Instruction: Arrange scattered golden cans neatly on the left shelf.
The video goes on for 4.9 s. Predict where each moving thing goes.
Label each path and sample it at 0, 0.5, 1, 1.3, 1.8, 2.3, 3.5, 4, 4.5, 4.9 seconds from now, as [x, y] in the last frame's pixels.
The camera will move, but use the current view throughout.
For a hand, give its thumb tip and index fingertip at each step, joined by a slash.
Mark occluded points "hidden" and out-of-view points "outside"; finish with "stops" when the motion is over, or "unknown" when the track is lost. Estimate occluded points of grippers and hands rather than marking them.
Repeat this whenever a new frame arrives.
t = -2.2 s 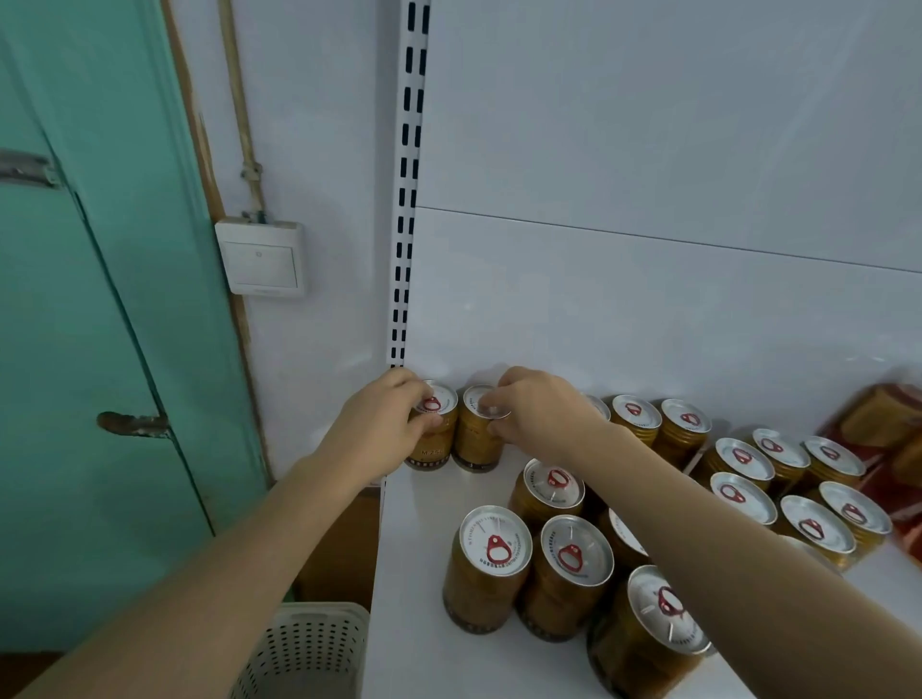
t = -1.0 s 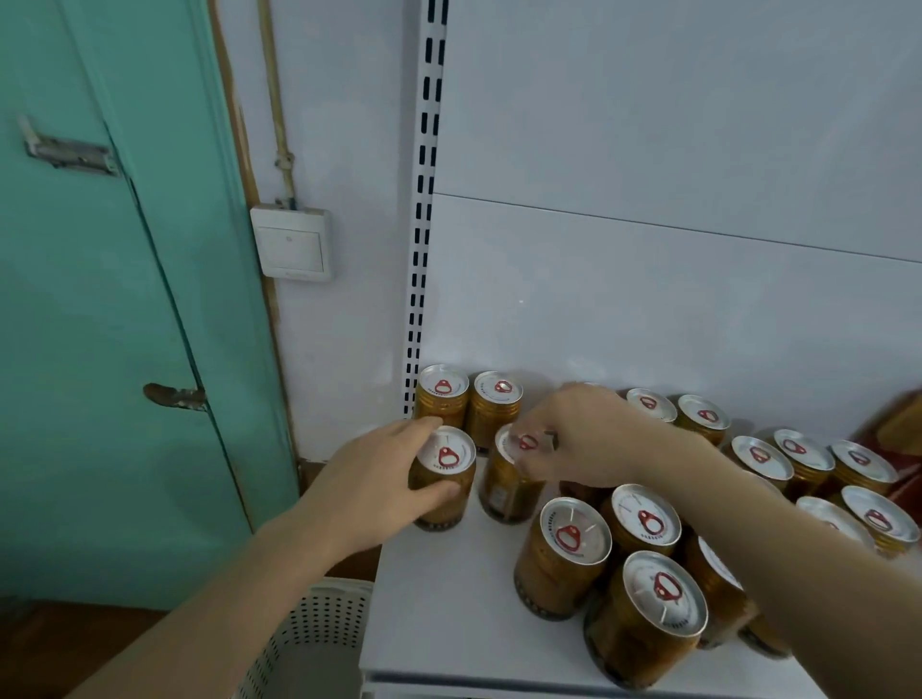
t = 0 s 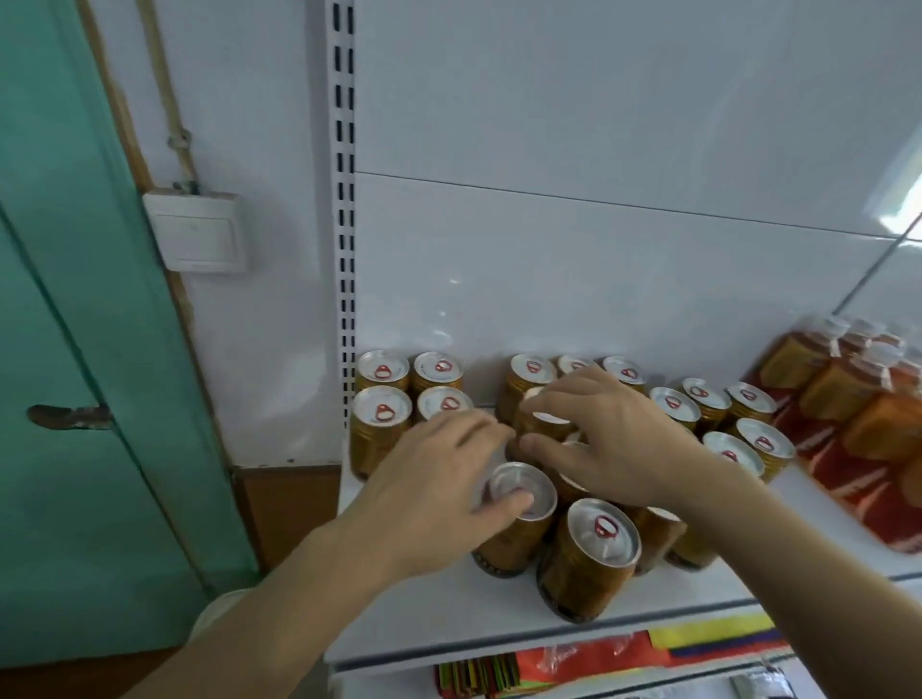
golden can: [513, 519] [488, 533] [401, 497] [393, 487] [391, 477] [389, 465] stops
golden can: [588, 561] [571, 566] [462, 493] [451, 486] [480, 474] stops
golden can: [581, 480] [581, 480] [581, 480] [581, 480] [583, 492] [585, 504] [397, 564] [430, 565] stops
golden can: [655, 533] [655, 533] [655, 533] [655, 533] [655, 533] [654, 532] [466, 550] stops
golden can: [526, 383] [526, 383] [526, 383] [526, 383] [526, 383] [526, 383] [526, 383] [526, 383] [537, 374] [496, 395]
golden can: [575, 368] [575, 368] [575, 368] [575, 368] [575, 368] [575, 368] [575, 368] [575, 368] [575, 389] [540, 376]
left hand: [531, 484]/[519, 419] [512, 528]/[508, 484] [424, 500]/[399, 473] [408, 493]/[388, 466] [489, 481]/[462, 428] [591, 520]/[578, 494] [417, 574]/[398, 514] [538, 425]/[525, 385] [554, 384]/[539, 379] [508, 384]/[487, 393]
right hand: [525, 443]/[523, 423] [582, 589]/[554, 536] [463, 515]/[452, 461] [455, 507]/[443, 451] [537, 496]/[549, 436] [640, 560]/[649, 515] [471, 584]/[473, 517] [587, 434]/[585, 404] [596, 381]/[573, 383] [551, 383]/[534, 382]

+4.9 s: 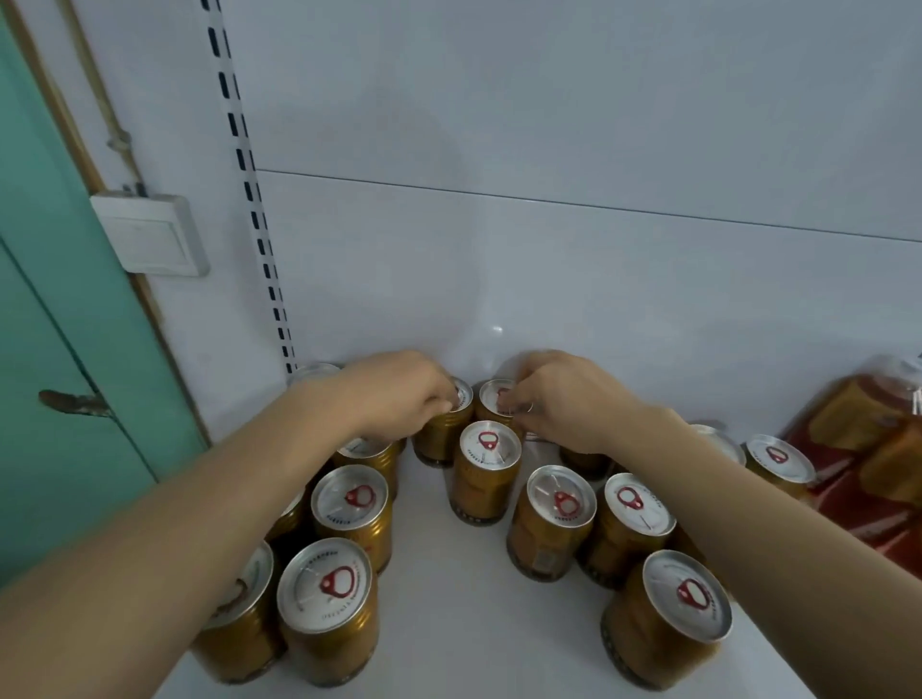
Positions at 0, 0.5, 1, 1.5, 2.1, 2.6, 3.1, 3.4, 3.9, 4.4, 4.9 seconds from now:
golden can: [444, 421] [435, 419] [435, 395] stops
golden can: [484, 471] [484, 471] [486, 478] [432, 479] [429, 476] [431, 448] stops
golden can: [550, 522] [550, 522] [543, 526] [492, 486] [499, 460] stops
golden can: [667, 618] [667, 618] [667, 618] [667, 618] [667, 618] [669, 630] [538, 606] [458, 563] [439, 535] [433, 523] [428, 512]
golden can: [627, 527] [627, 527] [627, 527] [627, 527] [627, 527] [642, 521] [621, 581] [536, 575] [502, 540] [508, 523] [508, 523]
golden can: [773, 541] [773, 541] [773, 541] [773, 541] [773, 541] [773, 541] [773, 541] [773, 541] [773, 541] [773, 541] [753, 546]
left hand: [453, 412]/[439, 418] [430, 405]/[447, 398] [507, 482]/[496, 466] [437, 465]/[441, 465] [450, 460]/[452, 441] [704, 641]/[655, 564] [577, 603]/[527, 549] [480, 558]/[453, 514] [444, 525]/[431, 497] [498, 530]/[487, 475] [722, 585]/[708, 533]
right hand: [509, 413]/[493, 410] [498, 409]/[486, 405] [550, 527]/[565, 494] [504, 489]/[516, 469] [512, 468]/[513, 433] [654, 525]/[629, 497] [617, 558]/[600, 529] [536, 574]/[527, 530] [512, 547]/[512, 511] [552, 542]/[559, 478] [771, 577]/[754, 528]

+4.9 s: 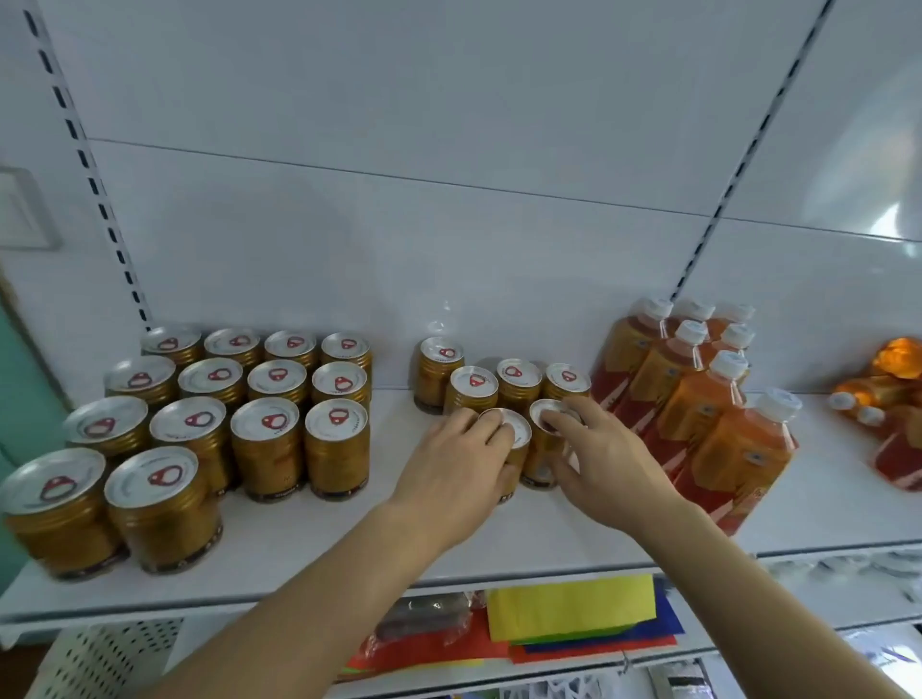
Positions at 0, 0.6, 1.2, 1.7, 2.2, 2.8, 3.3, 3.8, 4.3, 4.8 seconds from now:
golden can: [504, 454] [306, 514] [257, 510] [257, 526] stops
golden can: [546, 444] [376, 507] [330, 504] [331, 515] stops
golden can: [438, 373] [438, 373] [438, 373] [438, 373] [439, 374] [399, 359] [404, 358] [398, 353] stops
golden can: [471, 392] [471, 392] [471, 392] [471, 392] [467, 408] [397, 407] [401, 384] stops
golden can: [519, 383] [519, 383] [519, 383] [519, 383] [519, 383] [519, 383] [519, 383] [514, 400] [446, 449] [411, 433]
golden can: [566, 382] [566, 382] [566, 382] [566, 382] [566, 382] [566, 382] [566, 382] [556, 401] [489, 484] [399, 507]
left hand: [509, 467]/[507, 434] [307, 528]/[302, 492] [264, 526]/[263, 487] [366, 430]/[369, 383] [427, 372]/[456, 352] [350, 361]/[410, 346] [409, 351]/[423, 344] [521, 412]/[516, 387] [462, 433]/[446, 432] [410, 433]/[413, 430]
right hand: [558, 465]/[550, 433] [382, 535]/[377, 480] [333, 532]/[341, 478] [449, 449]/[465, 404] [484, 428]/[477, 400] [408, 431]/[401, 391] [420, 414]/[426, 372] [556, 421]/[562, 394] [489, 508]/[495, 466] [404, 538]/[406, 483]

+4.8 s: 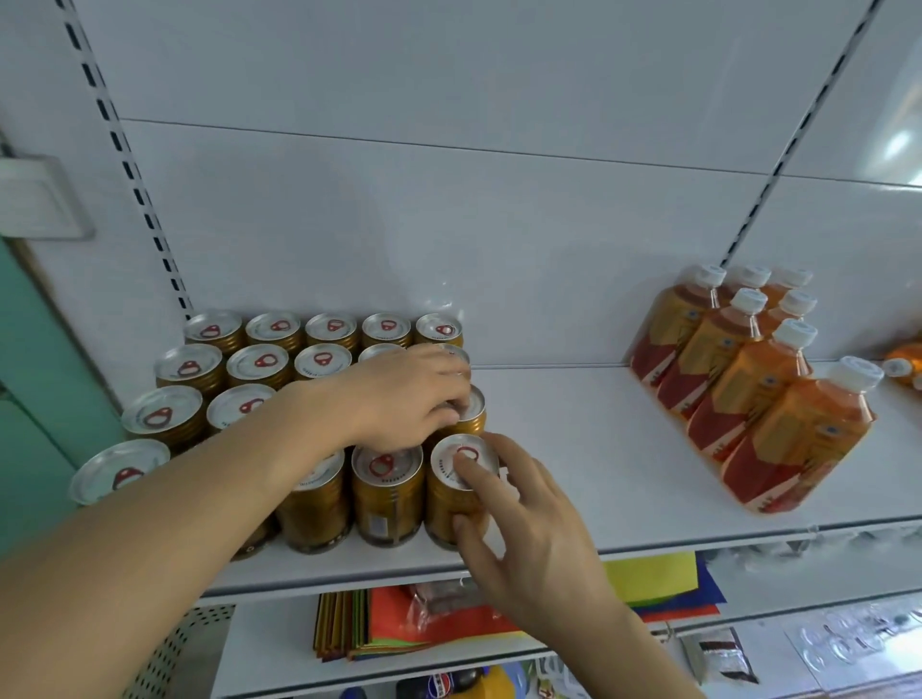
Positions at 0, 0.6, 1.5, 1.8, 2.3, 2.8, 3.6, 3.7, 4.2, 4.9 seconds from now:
golden can: [461, 490] [466, 463] stops
left hand: [460, 414]/[461, 411] [468, 400]/[473, 370] [484, 430]/[457, 360] [481, 432]/[456, 363] [478, 405]/[455, 355] [440, 410]/[401, 353] [270, 553]/[291, 384] [238, 556]/[263, 389] [201, 486]/[200, 352] [108, 409]/[147, 353]
right hand: [465, 519]/[462, 465] [474, 506]/[494, 420] [486, 493]/[474, 379] [484, 495]/[461, 386] [475, 437]/[456, 338] [478, 399]/[454, 332] [321, 532]/[356, 399] [281, 539]/[315, 411] [222, 507]/[271, 385] [141, 448]/[198, 358]

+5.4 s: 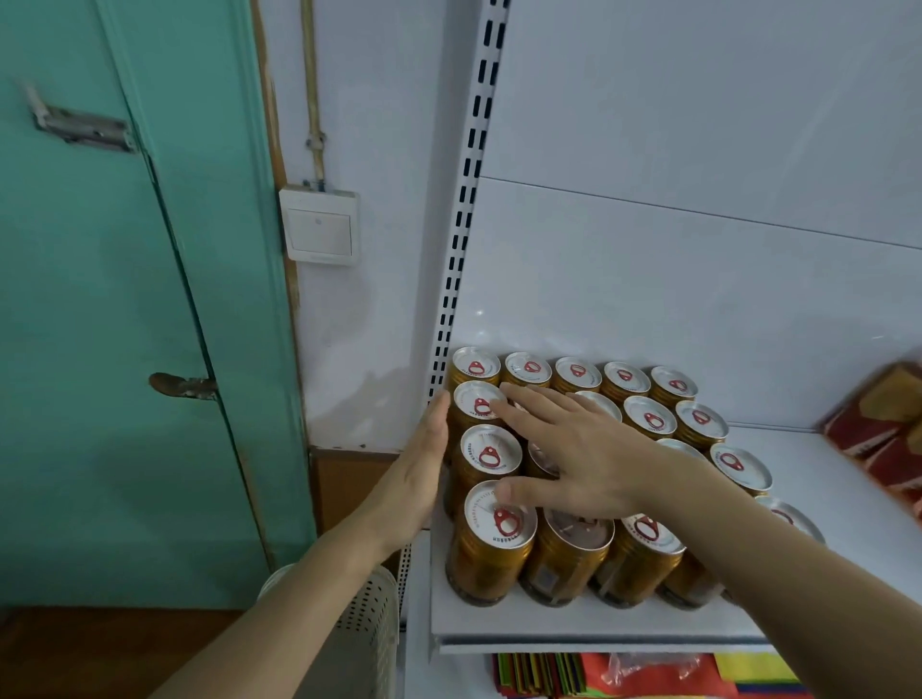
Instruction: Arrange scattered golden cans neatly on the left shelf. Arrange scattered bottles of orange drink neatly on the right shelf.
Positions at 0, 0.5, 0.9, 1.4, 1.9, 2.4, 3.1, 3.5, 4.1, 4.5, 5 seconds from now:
left hand: [448, 417]/[451, 384] [459, 394]/[449, 362] unknown
right hand: [496, 485]/[489, 397] [489, 486]/[482, 395] [489, 485]/[484, 396] [484, 480]/[484, 393] [561, 488]/[565, 384] outside outside outside outside outside outside

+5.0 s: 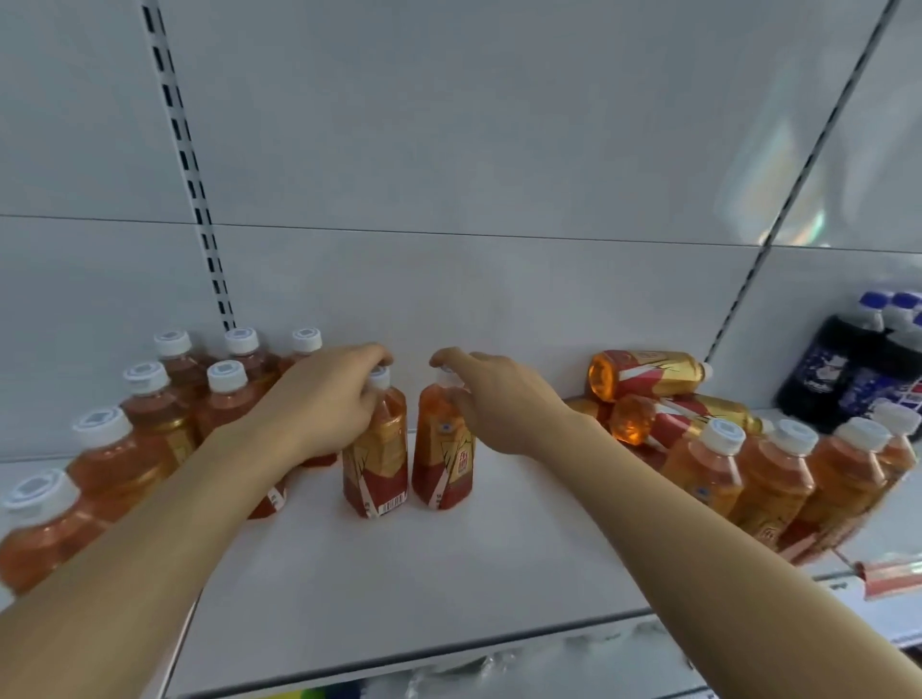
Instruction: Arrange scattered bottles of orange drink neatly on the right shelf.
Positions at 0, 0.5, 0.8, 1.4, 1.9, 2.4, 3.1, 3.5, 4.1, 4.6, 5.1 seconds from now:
orange drink bottle: [376, 447] [381, 417] stops
orange drink bottle: [444, 441] [455, 410] stops
orange drink bottle: [702, 473] [702, 473] [693, 510] [536, 528] [378, 512] [371, 496] stops
orange drink bottle: [774, 484] [774, 484] [763, 508] [624, 528] [452, 496] [447, 475] stops
orange drink bottle: hidden [666, 499] [666, 499] [666, 499] [666, 499] [666, 499] [637, 480] [638, 489] [610, 470] [608, 475] [611, 481]
orange drink bottle: [655, 424] [655, 424] [655, 424] [655, 424] [655, 424] [655, 424] [631, 423] [622, 442] [605, 453] [603, 446] [611, 433]
left hand: [373, 384]/[390, 355] [635, 429]/[618, 385] [766, 495]/[716, 406] [555, 510]/[555, 419] [389, 494]/[396, 398] [576, 449]/[561, 375] [594, 493]/[579, 432] [598, 513]/[584, 451] [594, 469]/[611, 379] [593, 465]/[584, 365] [630, 402]/[594, 348]
right hand: [447, 388]/[435, 362] [679, 402]/[659, 361] [768, 491]/[750, 409] [618, 530]/[594, 423] [444, 494]/[432, 401] [586, 453]/[588, 383] [659, 433]/[638, 382] [656, 468]/[636, 424] [626, 473]/[605, 422] [584, 454]/[563, 405] [630, 396]/[615, 337]

